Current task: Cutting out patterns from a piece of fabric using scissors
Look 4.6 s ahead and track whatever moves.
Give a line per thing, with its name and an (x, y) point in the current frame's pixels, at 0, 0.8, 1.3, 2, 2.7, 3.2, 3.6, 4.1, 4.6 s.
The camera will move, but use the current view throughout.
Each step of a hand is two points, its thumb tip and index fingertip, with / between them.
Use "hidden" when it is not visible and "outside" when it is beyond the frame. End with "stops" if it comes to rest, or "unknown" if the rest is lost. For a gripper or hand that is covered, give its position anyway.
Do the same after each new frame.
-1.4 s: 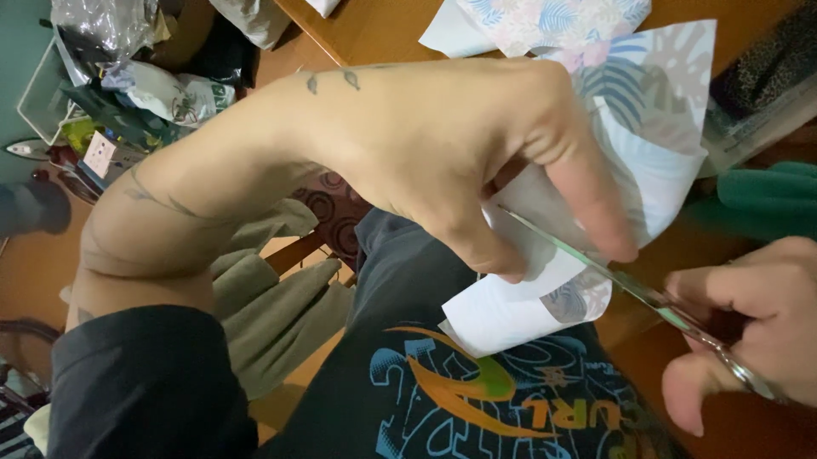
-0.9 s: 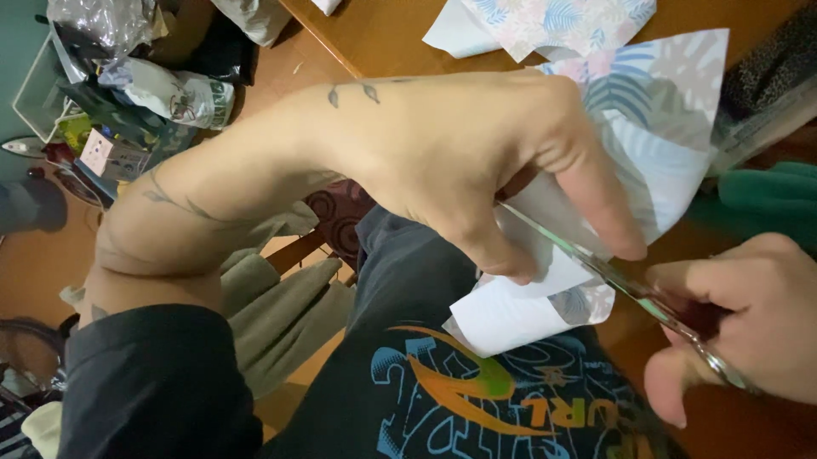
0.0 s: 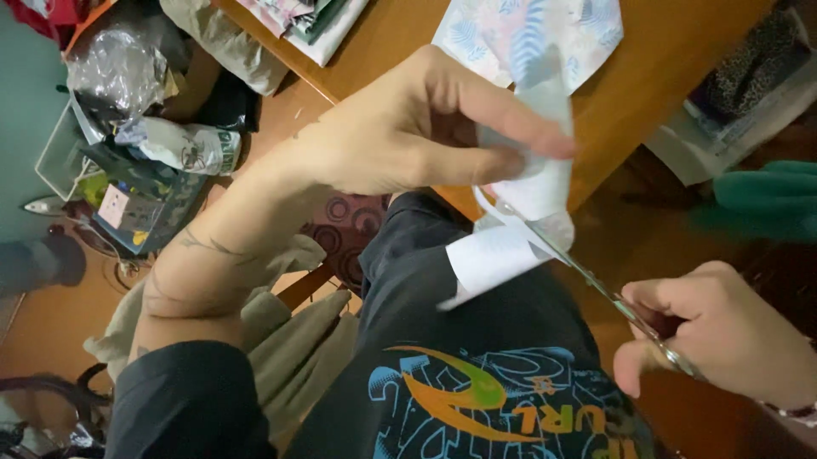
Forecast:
metal scissors: (605, 292) (638, 293) (675, 261) (672, 262) (672, 259) (668, 255) (672, 270) (644, 267) (633, 264)
pale leaf-print fabric piece: (534, 179) (563, 145) (569, 130) (584, 151) (596, 152) (598, 148) (582, 162) (581, 191) (565, 187)
left hand: (525, 171)/(569, 151) (546, 187)/(591, 128) (567, 177)/(617, 110) (583, 216)/(636, 132) (593, 221)/(645, 128) (591, 215)/(646, 128) (556, 211)/(615, 136) (554, 242)/(615, 172) (545, 239)/(601, 172)
right hand: (602, 384)/(671, 346) (635, 425)/(675, 350) (640, 393)/(701, 310) (669, 416)/(709, 306) (655, 385)/(735, 318) (648, 365)/(742, 321) (654, 373)/(740, 322) (650, 405)/(705, 314) (643, 396)/(703, 305)

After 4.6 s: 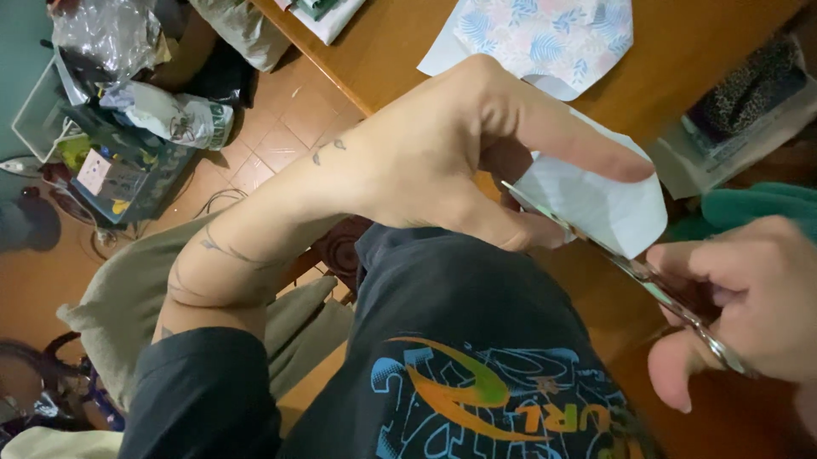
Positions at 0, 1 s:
right hand: (635, 401)/(701, 317) (618, 369)/(694, 311)

